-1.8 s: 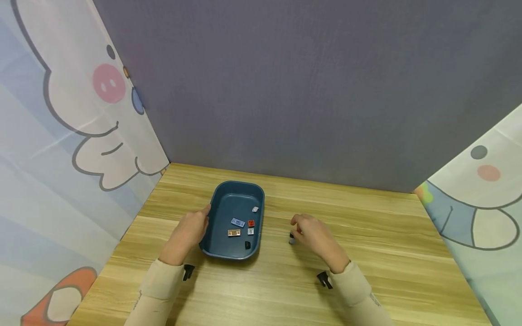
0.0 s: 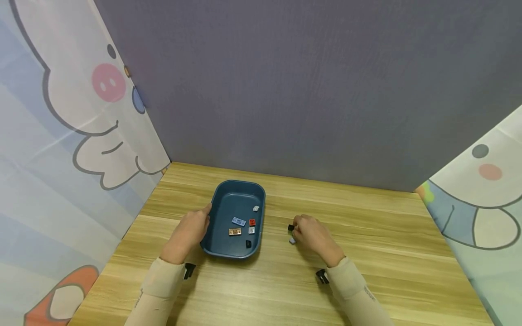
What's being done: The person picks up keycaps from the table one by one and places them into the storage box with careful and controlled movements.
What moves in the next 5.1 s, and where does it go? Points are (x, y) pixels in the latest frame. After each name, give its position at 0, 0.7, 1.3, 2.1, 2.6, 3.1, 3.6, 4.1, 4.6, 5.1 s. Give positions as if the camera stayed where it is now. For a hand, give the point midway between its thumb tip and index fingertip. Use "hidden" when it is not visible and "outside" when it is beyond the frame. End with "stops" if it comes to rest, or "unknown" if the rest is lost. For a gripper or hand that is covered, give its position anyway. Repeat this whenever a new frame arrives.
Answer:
black keycap: (290, 227) (266, 207) (251, 205) (254, 214) stops
right hand: (295, 234) (268, 212) (252, 208) (260, 213) (280, 220) (306, 228) (322, 241) (325, 253) stops

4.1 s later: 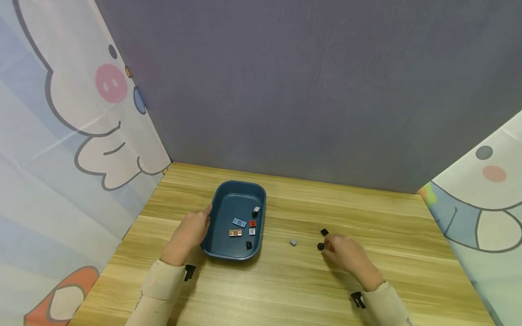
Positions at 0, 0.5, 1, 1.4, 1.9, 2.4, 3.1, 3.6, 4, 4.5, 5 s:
black keycap: (321, 246) (320, 246) (320, 246) (308, 238) (272, 212) (248, 205) (244, 209) stops
right hand: (326, 255) (324, 254) (323, 254) (309, 245) (271, 219) (247, 211) (248, 208) (269, 210) (292, 216) (320, 225) (330, 237)

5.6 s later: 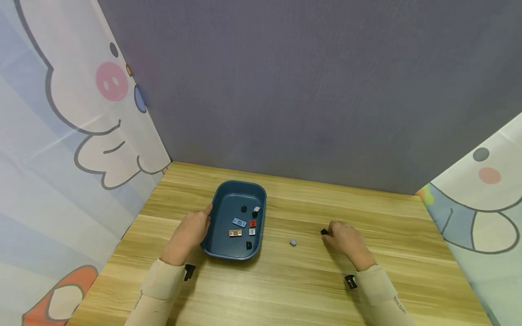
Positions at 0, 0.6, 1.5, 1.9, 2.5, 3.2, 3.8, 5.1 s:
black keycap: (324, 232) (320, 229) (262, 206) (240, 210) (234, 229) stops
right hand: (329, 243) (324, 239) (263, 214) (240, 216) (240, 217) (257, 224) (288, 237) (295, 254)

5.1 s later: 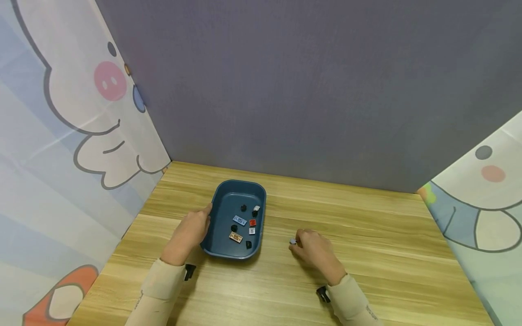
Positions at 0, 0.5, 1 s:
pale blue keycap: (293, 241) (292, 240) (282, 231)
right hand: (295, 252) (294, 249) (283, 238)

